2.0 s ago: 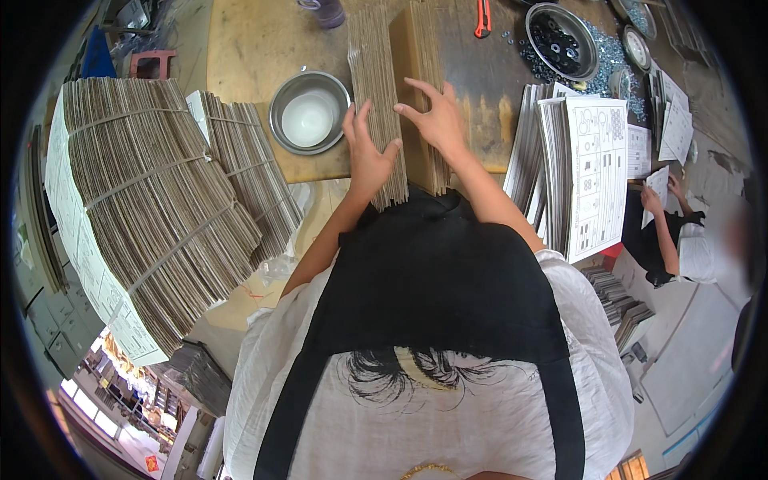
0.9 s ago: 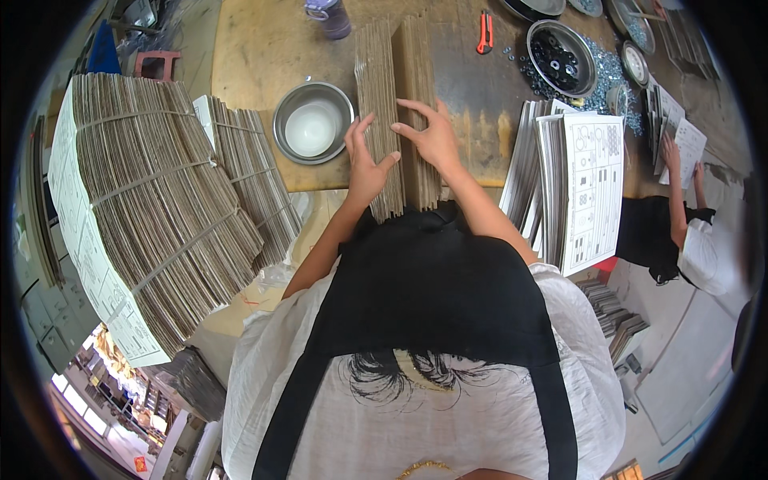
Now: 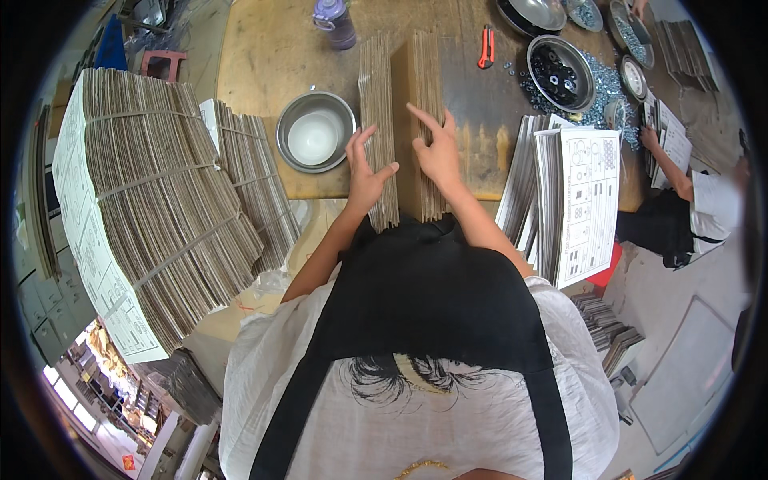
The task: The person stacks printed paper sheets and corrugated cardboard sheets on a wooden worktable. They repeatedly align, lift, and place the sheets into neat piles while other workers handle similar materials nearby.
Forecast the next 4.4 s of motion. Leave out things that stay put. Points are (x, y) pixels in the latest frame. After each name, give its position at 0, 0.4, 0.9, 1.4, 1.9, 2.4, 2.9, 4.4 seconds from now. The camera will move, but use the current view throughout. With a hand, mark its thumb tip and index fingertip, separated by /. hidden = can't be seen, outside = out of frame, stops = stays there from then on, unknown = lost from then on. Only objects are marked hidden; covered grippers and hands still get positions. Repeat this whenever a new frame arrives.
stack of brown-backed printed cardboard sheets: (421, 122) (420, 123) (415, 123) (418, 123) (486, 115) (697, 218) (644, 220) (653, 230)
left hand: (394, 165)/(371, 128) (394, 162)/(372, 130) (390, 158)/(371, 130) (390, 157)/(372, 129) (383, 157)/(366, 130) (388, 154)/(373, 126) (380, 152)/(365, 125) (353, 138)/(332, 100)
right hand: (406, 138)/(412, 112) (398, 144)/(406, 116) (394, 143)/(400, 118) (402, 147)/(417, 107) (516, 144)/(567, 94) (663, 252)/(691, 247) (615, 252)/(632, 230) (641, 275)/(648, 277)

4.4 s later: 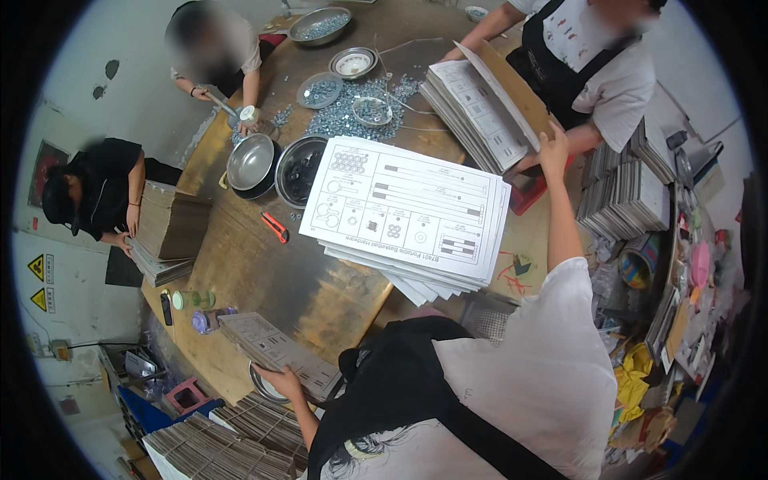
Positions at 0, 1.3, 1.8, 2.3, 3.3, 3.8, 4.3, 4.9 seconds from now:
thin stack of printed cardboard sheets: (282, 352) (372, 170) (370, 167) (462, 119) (510, 94) (284, 301) (285, 374) (335, 333)
thick stack of printed cardboard sheets: (470, 120) (470, 120) (470, 120) (470, 120) (408, 181) (367, 223) (326, 342) (371, 302)
left hand: (284, 366)/(251, 364) (319, 205)/(318, 188) (318, 191)/(328, 178) (429, 121)/(426, 118) (470, 101)/(431, 108) (258, 397)/(267, 361) (276, 421)/(283, 404) (321, 376)/(320, 365)
right hand: (543, 133)/(550, 120) (541, 169)/(543, 158) (479, 197)/(471, 198) (500, 200)/(492, 199) (521, 149)/(502, 145) (426, 233)/(388, 237) (350, 329)/(336, 340) (373, 297)/(372, 295)

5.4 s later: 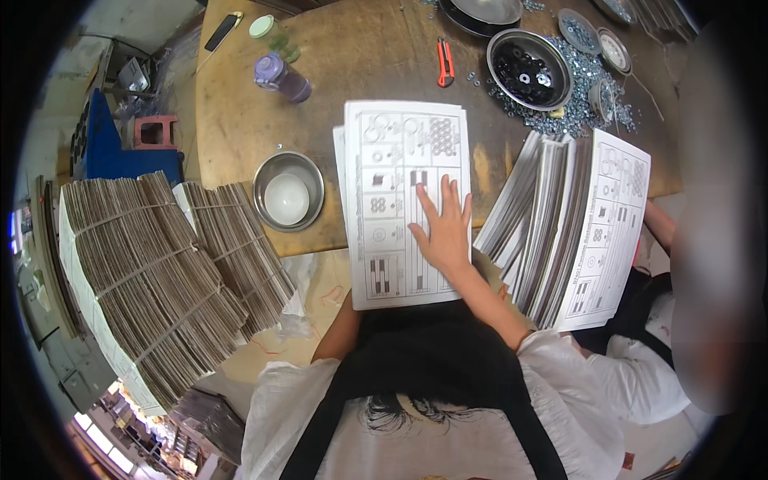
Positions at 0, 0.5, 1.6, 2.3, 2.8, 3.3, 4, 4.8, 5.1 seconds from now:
thin stack of printed cardboard sheets: (408, 204) (442, 200) (461, 199) (468, 199) (467, 199) (469, 200) (472, 199) (482, 192) (479, 193)
thick stack of printed cardboard sheets: (343, 180) (383, 190) (393, 185) (394, 186) (394, 185) (395, 184) (396, 184) stops
left hand: (381, 240)/(388, 249) (375, 246)/(362, 254) (460, 241)/(476, 210) (461, 238)/(476, 209) (462, 237)/(476, 209) (463, 236)/(478, 210) (461, 235)/(475, 210) (459, 234)/(467, 199) (459, 234)/(470, 200)
right hand: (412, 225)/(422, 186) (461, 178)/(455, 169) (479, 181)/(479, 160) (471, 185)/(474, 162) (469, 187)/(474, 162) (472, 185)/(475, 162) (470, 188)/(477, 162) (475, 178)/(477, 152) (460, 177)/(467, 157)

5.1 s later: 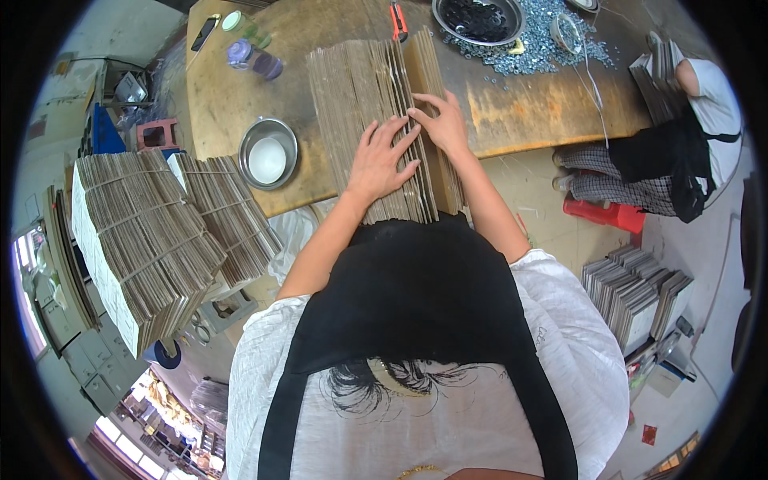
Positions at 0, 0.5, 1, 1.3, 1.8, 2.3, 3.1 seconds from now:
left hand: (415, 162)/(418, 126) (415, 163)/(412, 126) (415, 163)/(410, 127) (412, 160)/(409, 128) (411, 157)/(407, 127) (399, 148)/(405, 129) (398, 148)/(404, 134)

